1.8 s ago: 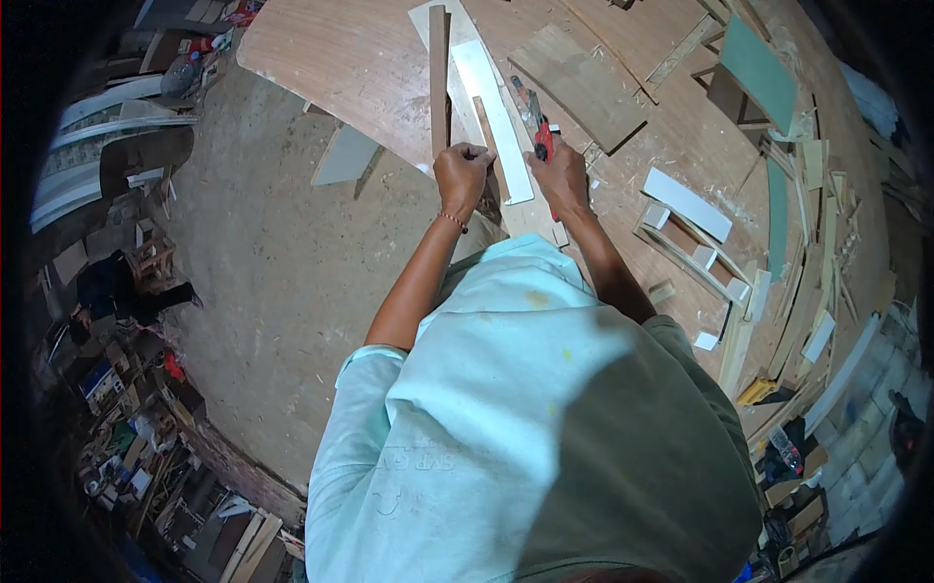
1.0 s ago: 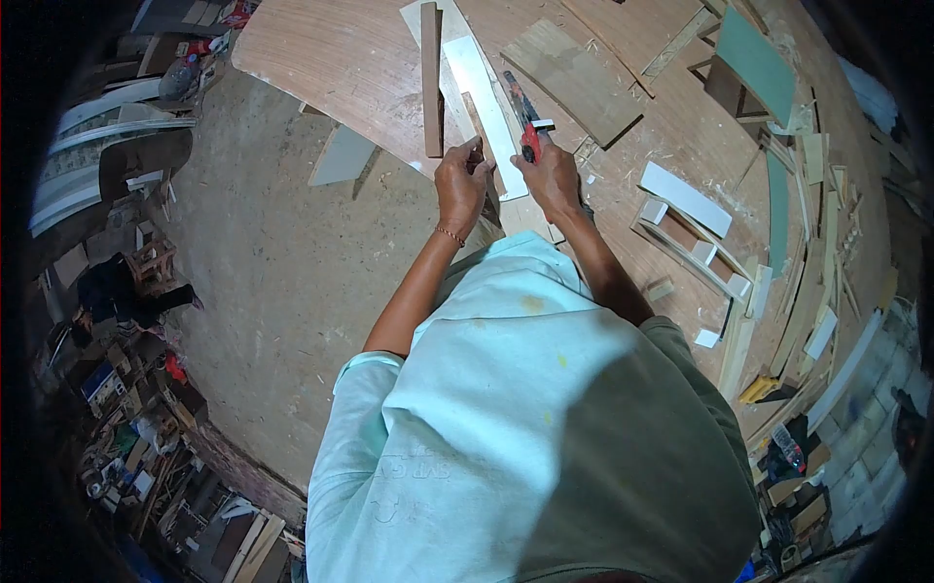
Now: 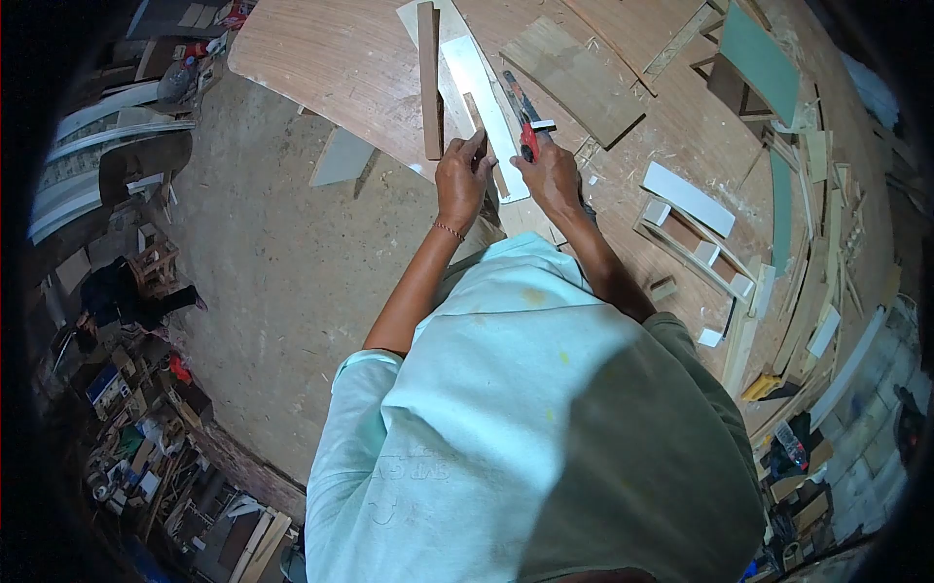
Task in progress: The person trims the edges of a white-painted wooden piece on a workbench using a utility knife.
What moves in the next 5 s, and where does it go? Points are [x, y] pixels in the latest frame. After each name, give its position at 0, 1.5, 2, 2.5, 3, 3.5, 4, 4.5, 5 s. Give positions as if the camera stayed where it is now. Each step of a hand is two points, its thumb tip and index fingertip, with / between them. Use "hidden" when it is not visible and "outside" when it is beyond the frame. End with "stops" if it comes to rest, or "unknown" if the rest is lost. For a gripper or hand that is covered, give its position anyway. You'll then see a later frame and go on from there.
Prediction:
red utility knife: [530, 141] [529, 139] [532, 144] [537, 148] [531, 148] [524, 150] [520, 152] [555, 157] [550, 166]
right hand: [513, 160]/[531, 148] [513, 161]/[533, 151] [515, 163]/[533, 152] [519, 163]/[536, 154] [514, 168]/[533, 153] [510, 177]/[529, 152] [503, 183]/[527, 156] [538, 172]/[551, 157] [524, 187]/[542, 170]

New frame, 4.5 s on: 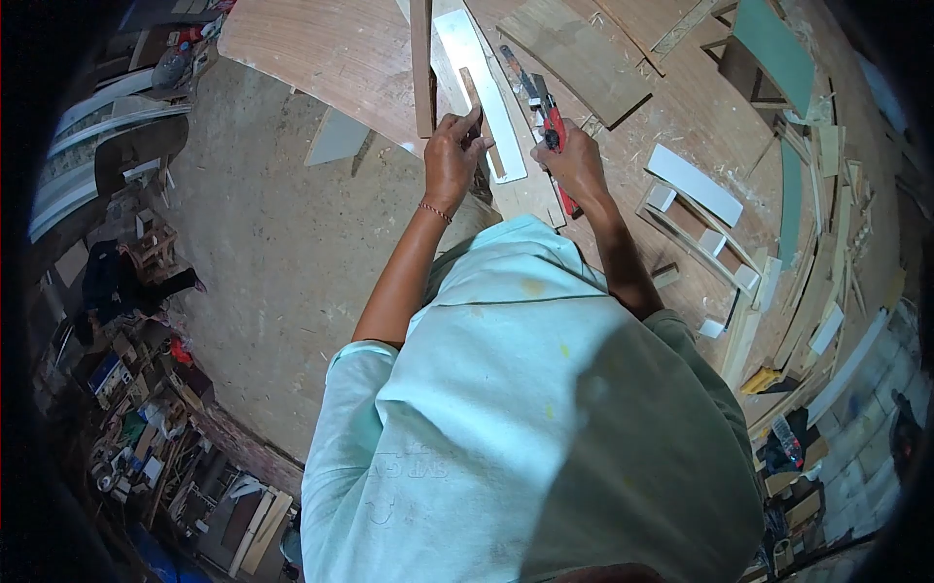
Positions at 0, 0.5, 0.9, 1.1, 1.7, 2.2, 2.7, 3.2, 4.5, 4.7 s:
red utility knife: [555, 136] [549, 145] [550, 154] [552, 156] [532, 148] [530, 148] [529, 149] [544, 148] [525, 140] [516, 134]
right hand: [536, 152]/[550, 135] [521, 167]/[540, 149] [526, 178]/[543, 160] [528, 178]/[546, 160] [500, 175]/[533, 144] [500, 175]/[531, 148] [500, 176]/[532, 147] [512, 175]/[541, 148] [507, 149]/[530, 143] [499, 145]/[523, 143]

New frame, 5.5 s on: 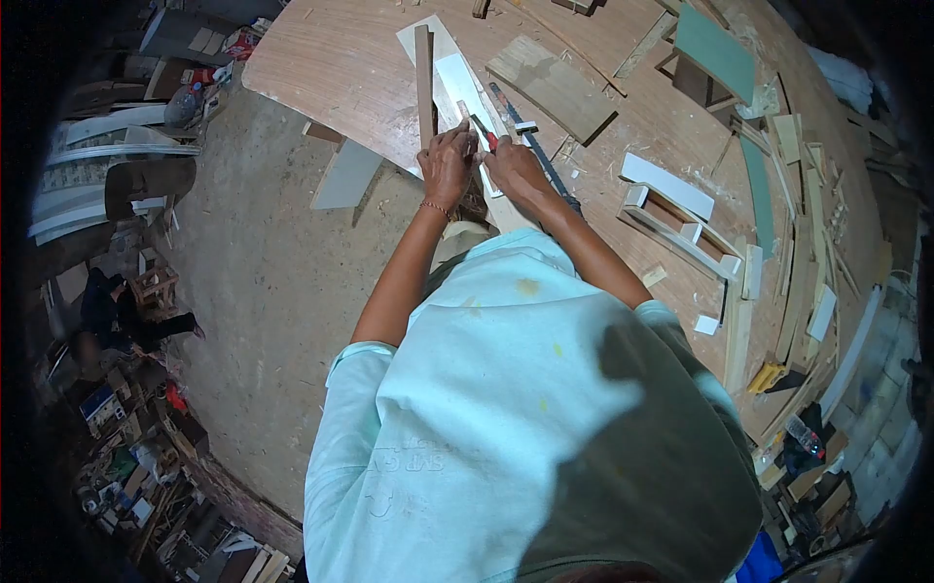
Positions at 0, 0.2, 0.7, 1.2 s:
red utility knife: [495, 147] [493, 146] [493, 150] [500, 176]

